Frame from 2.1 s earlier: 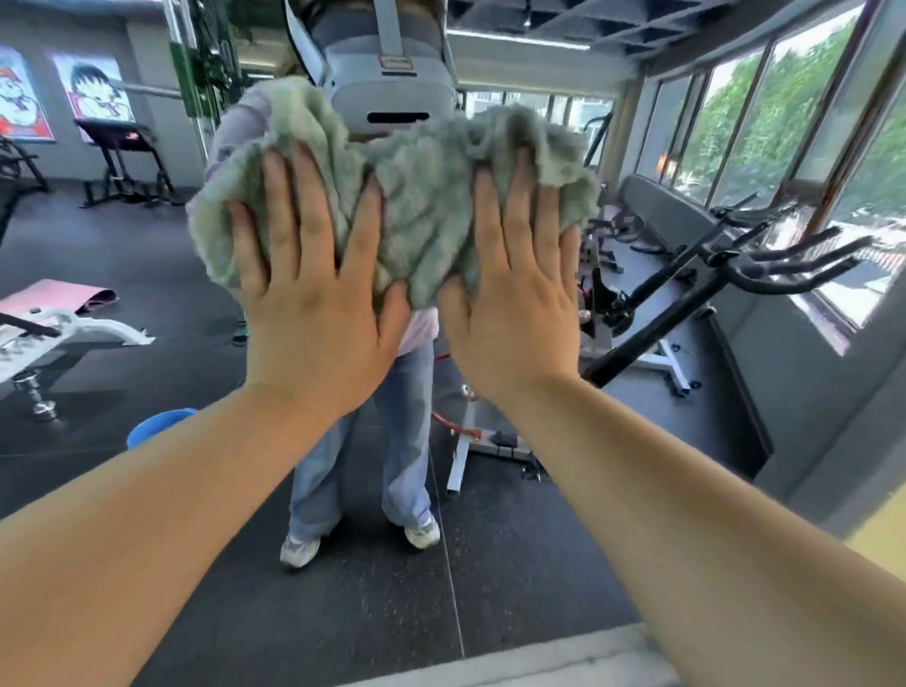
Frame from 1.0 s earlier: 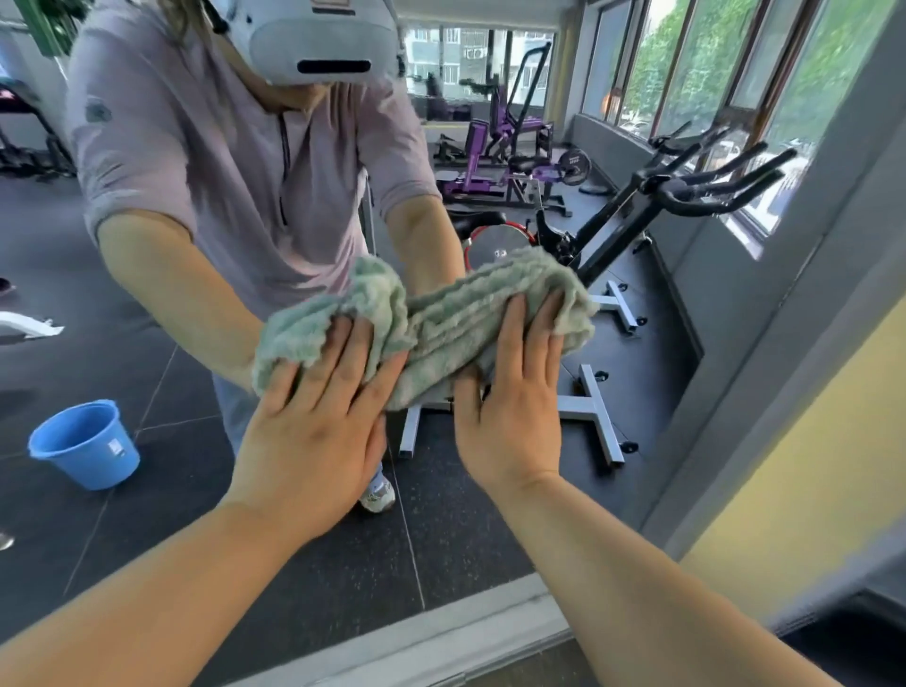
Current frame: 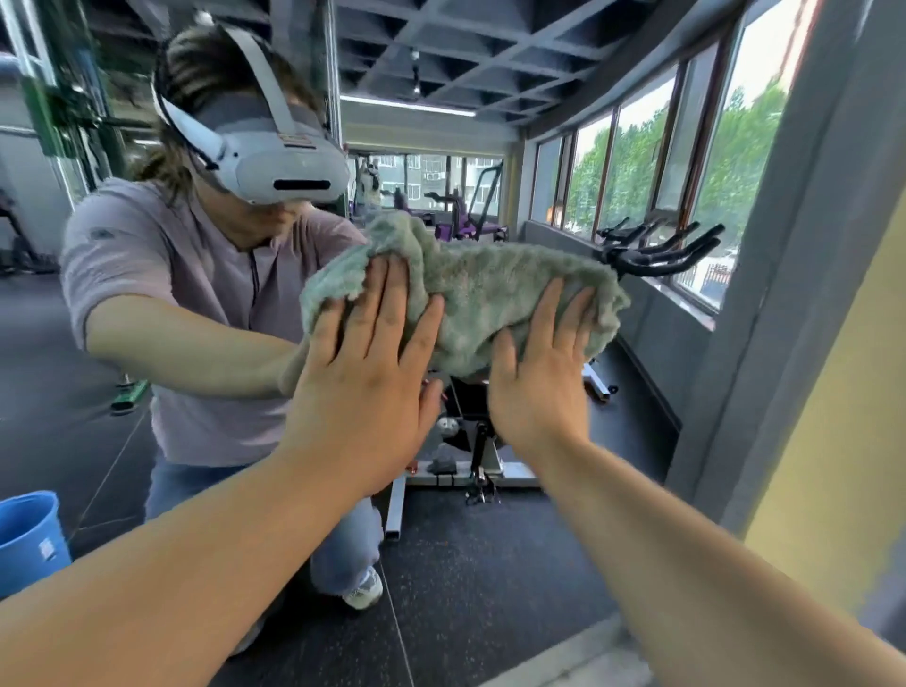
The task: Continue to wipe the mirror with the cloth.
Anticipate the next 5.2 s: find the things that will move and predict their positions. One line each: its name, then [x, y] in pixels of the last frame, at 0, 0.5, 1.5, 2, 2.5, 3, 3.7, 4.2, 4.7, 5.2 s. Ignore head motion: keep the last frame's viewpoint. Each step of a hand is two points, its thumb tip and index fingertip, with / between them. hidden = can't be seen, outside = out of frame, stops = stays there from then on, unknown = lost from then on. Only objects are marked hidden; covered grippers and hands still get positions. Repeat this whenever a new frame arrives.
green cloth: [460, 297] [376, 337] [467, 300] [115, 134] outside [29, 470] [29, 435] [64, 442] [148, 555] [214, 628]
left hand: [427, 375]/[422, 291] [376, 412]/[353, 324] [444, 323]/[459, 247] [82, 185]/outside outside outside [64, 479]/outside [91, 498]/outside [161, 597]/[63, 543] [216, 663]/[163, 610]
right hand: [492, 338]/[542, 282] [388, 396]/[418, 323] [460, 354]/[506, 279] [178, 210]/[192, 65] outside [109, 503]/[94, 418] [101, 470]/[89, 386] [139, 473]/[150, 384] [199, 578]/[213, 504] [259, 652]/[273, 589]

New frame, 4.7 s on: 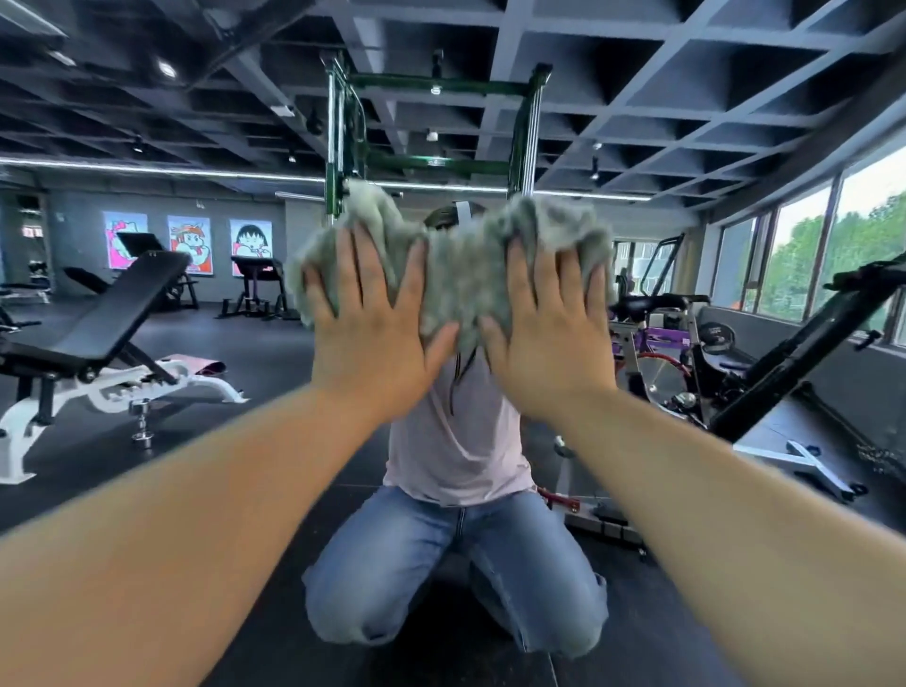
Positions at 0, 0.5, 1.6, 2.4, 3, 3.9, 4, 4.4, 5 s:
green cloth: [457, 269] [463, 408] [474, 336] [457, 448] [439, 651] [540, 680] outside [614, 615] [597, 552]
left hand: [453, 318]/[408, 237] [458, 447]/[430, 371] [465, 381]/[424, 310] [463, 501]/[438, 432] outside/[422, 665] outside outside [584, 681]/[572, 607] [567, 635]/[554, 562]
right hand: [484, 312]/[516, 235] [494, 457]/[520, 391] [505, 376]/[533, 303] [480, 507]/[482, 444] outside/[451, 675] outside outside [653, 663]/[652, 596] [623, 591]/[639, 521]

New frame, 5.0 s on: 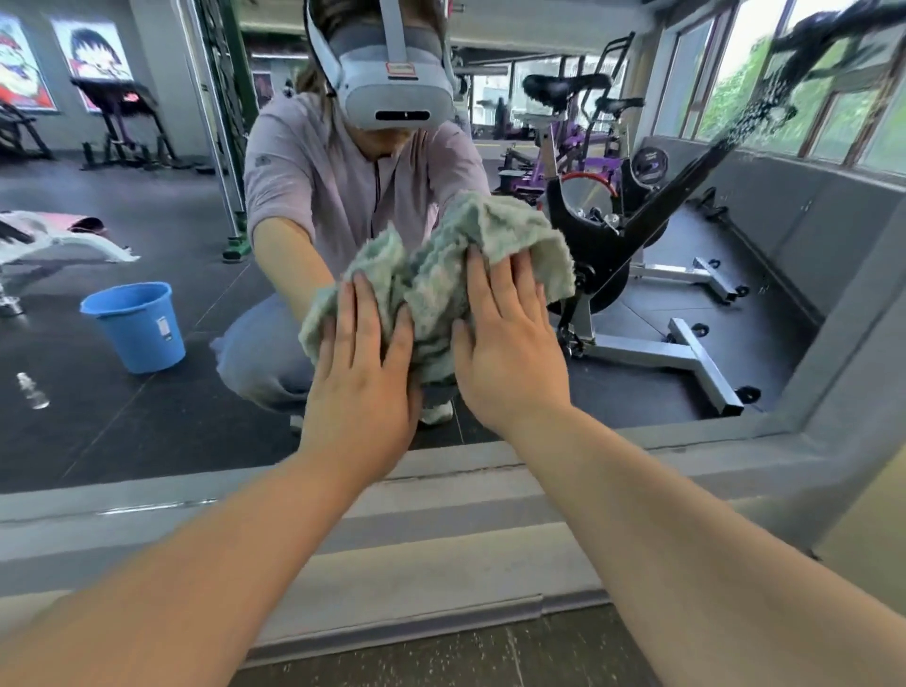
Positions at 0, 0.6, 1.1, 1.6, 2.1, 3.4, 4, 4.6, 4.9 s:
green cloth: [436, 283] [440, 454] [468, 279] outside hidden hidden hidden hidden hidden
left hand: [405, 369]/[393, 303] [433, 513]/[418, 462] [441, 335]/[436, 275] outside unknown
right hand: [462, 318]/[480, 241] [463, 503]/[470, 445] [491, 317]/[521, 263] outside unknown

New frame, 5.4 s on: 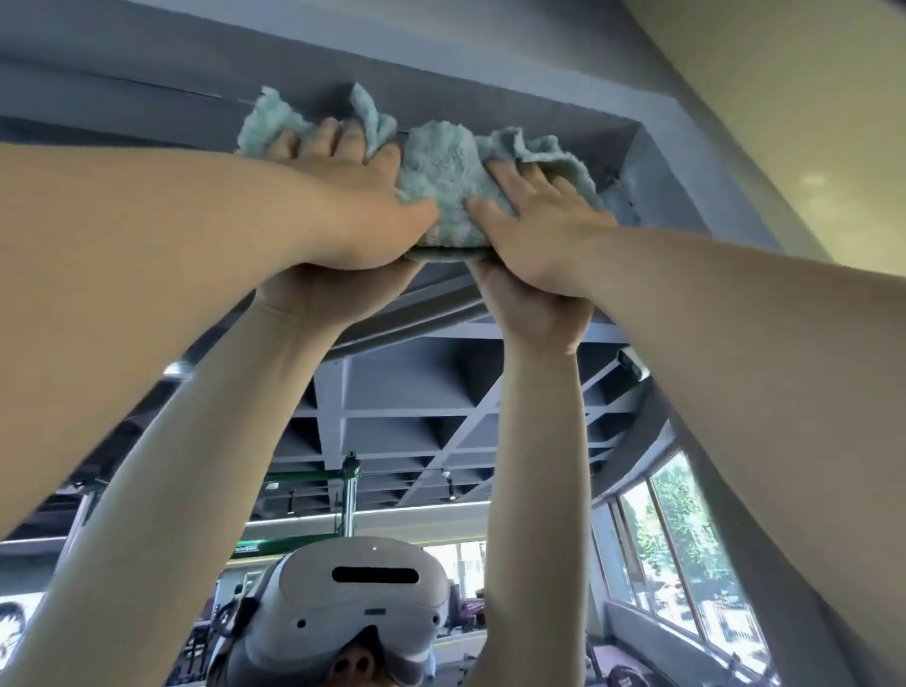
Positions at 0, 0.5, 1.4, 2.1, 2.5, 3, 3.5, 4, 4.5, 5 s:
green cloth: [439, 173] [534, 164] [164, 254] [529, 283] [481, 274] [73, 270] [361, 347] [587, 351] [436, 392] [29, 419]
left hand: [428, 194]/[391, 126] [545, 201]/[519, 146] [143, 298]/[115, 187] [519, 299]/[488, 217] [474, 311]/[445, 229] [44, 316]/[41, 202] [333, 385]/[313, 265] [590, 389]/[566, 293] [425, 445]/[406, 323] outside
right hand: [474, 198]/[493, 155] [559, 196]/[568, 156] [199, 295]/[231, 212] [559, 315]/[566, 247] [516, 301]/[525, 236] [79, 329]/[138, 236] [394, 395]/[411, 299] [613, 412]/[607, 327] [488, 439]/[500, 340] [23, 524]/[118, 377]

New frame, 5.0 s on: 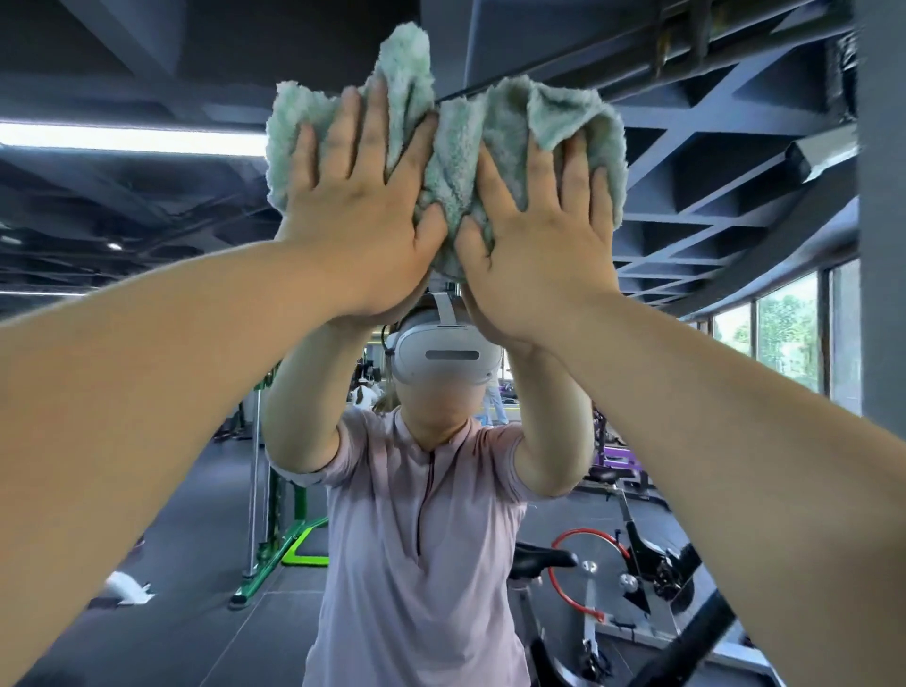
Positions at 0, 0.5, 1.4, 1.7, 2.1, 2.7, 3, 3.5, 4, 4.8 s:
green cloth: [450, 156] [642, 207] [742, 270] [603, 350] [669, 320] [745, 302] [519, 316] [580, 221] [560, 246] [659, 258]
left hand: [433, 193]/[421, 97] [626, 242]/[607, 146] [679, 387]/[698, 297] [545, 298]/[570, 279] [594, 243]/[604, 253] [677, 175]/[669, 195] [550, 149]/[554, 164] [525, 243]/[536, 211] [493, 303]/[462, 319] [694, 322]/[643, 332]
right hand: [465, 212]/[479, 133] [663, 258]/[683, 173] [683, 286]/[752, 213] [648, 342]/[629, 287] [726, 324]/[672, 260] [772, 295]/[760, 214] [555, 333]/[510, 289] [537, 273]/[559, 147] [566, 269]/[575, 179] [725, 312]/[744, 260]

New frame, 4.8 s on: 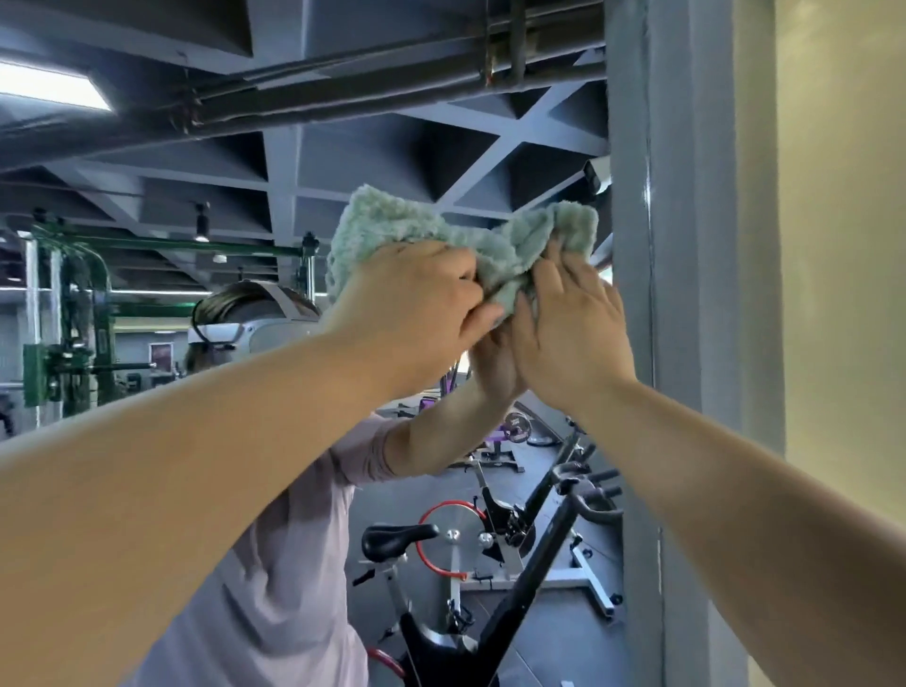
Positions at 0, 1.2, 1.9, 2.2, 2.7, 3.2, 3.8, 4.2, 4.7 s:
green cloth: [467, 248] [533, 295] [522, 276] [516, 436] [401, 375] [376, 396] [527, 346] [553, 445] [437, 422]
left hand: [491, 303]/[457, 313] [510, 335]/[490, 279] [500, 326]/[486, 259] [474, 493]/[464, 424] [358, 404]/[349, 323] [328, 453]/[326, 373] [501, 404]/[497, 334] [520, 504]/[506, 436] [401, 463]/[386, 389]
right hand: [517, 294]/[532, 252] [578, 314]/[606, 260] [565, 306]/[592, 243] [556, 470]/[571, 397] [448, 401]/[467, 319] [435, 439]/[463, 357] [574, 381]/[602, 317] [593, 474]/[609, 396] [497, 441]/[513, 363]

